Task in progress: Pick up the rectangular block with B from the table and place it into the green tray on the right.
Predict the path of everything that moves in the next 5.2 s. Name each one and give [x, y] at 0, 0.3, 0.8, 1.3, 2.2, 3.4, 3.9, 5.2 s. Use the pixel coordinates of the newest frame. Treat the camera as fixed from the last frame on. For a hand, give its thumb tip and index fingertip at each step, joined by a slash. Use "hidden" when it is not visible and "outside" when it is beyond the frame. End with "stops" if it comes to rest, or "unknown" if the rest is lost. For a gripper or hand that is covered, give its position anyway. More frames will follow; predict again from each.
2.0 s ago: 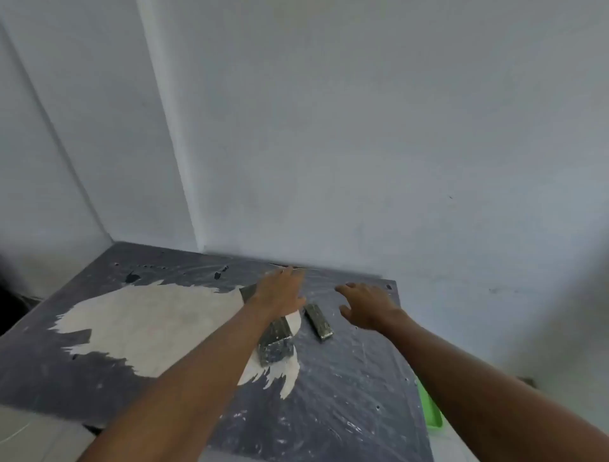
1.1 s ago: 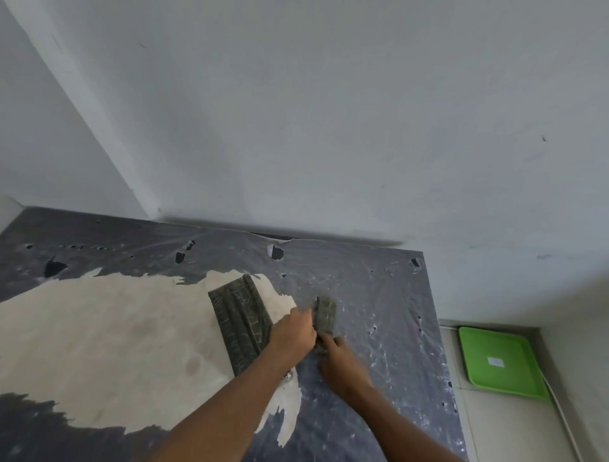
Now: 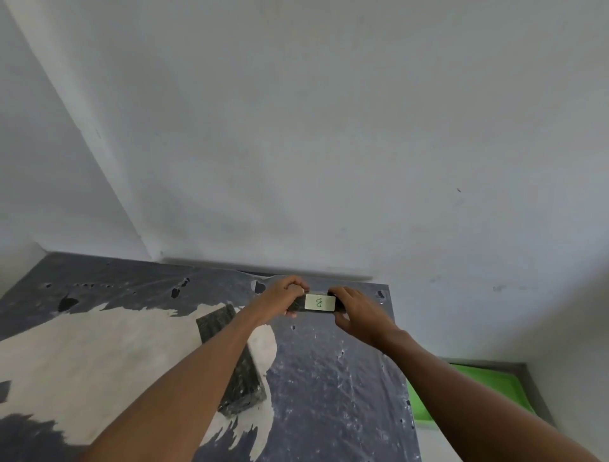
small dark block labeled B: [317, 303] [323, 293] [326, 278] [313, 292] [469, 389] [592, 388] [545, 399] [482, 388]
left hand: [302, 288]/[308, 290] [311, 292]/[301, 281] [328, 289]/[317, 278] [309, 290]/[313, 278] [424, 362]/[425, 361] [540, 381]/[541, 377] [512, 392]/[512, 386] [461, 398]/[459, 386]
right hand: [336, 312]/[329, 294] [342, 306]/[338, 288] [321, 298]/[332, 281] [328, 303]/[324, 273] [498, 404]/[483, 378] outside/[607, 384] [561, 407]/[555, 395] [493, 392]/[488, 384]

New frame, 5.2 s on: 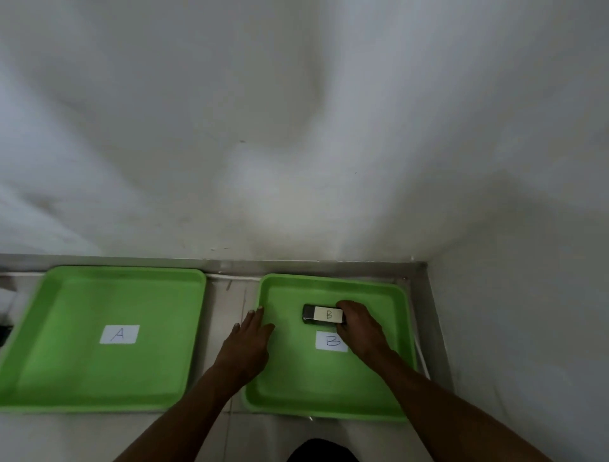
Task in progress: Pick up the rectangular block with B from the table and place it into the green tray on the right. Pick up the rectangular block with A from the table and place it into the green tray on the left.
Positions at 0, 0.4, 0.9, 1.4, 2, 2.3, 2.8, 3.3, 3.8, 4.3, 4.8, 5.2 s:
left hand: [262, 344]/[271, 318] [258, 348]/[267, 322] [234, 363]/[254, 328] outside/[138, 364] unknown
right hand: [341, 324]/[338, 308] [341, 324]/[344, 296] [314, 368]/[324, 332] outside/[271, 381] unknown

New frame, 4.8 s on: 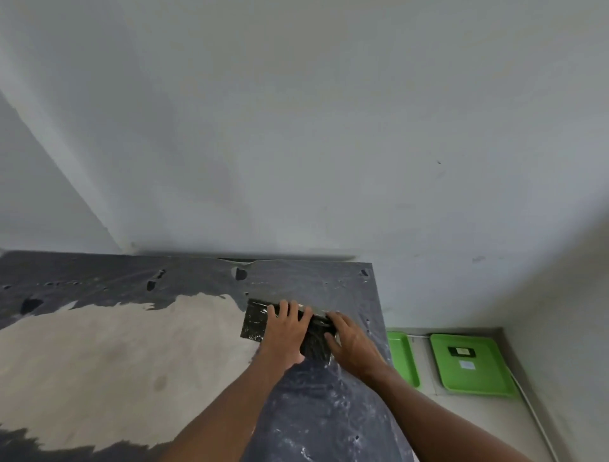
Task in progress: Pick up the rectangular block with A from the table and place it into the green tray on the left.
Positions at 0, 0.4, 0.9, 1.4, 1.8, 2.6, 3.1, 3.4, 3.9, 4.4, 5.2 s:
large dark wrapped block labeled A: [289, 329] [299, 330] [297, 339] [306, 339] [377, 346] [475, 352] [453, 356] [433, 367] [406, 362] [387, 350] [383, 344]
left hand: [303, 362]/[303, 314] [302, 346]/[293, 315] [298, 372]/[286, 340] [295, 374]/[292, 316] [378, 383]/[370, 318] [485, 386]/[470, 322] [461, 377]/[446, 328] [438, 387]/[426, 343] [412, 385]/[404, 348] [391, 367]/[384, 334] [385, 357]/[382, 331]
right hand: [329, 333]/[327, 313] [338, 349]/[335, 326] [333, 364]/[333, 347] [334, 363]/[340, 329] [414, 384]/[416, 320] [527, 393]/[543, 325] [493, 376]/[497, 330] [466, 390]/[474, 352] [435, 390]/[442, 362] [417, 385]/[421, 360] [414, 384]/[413, 365]

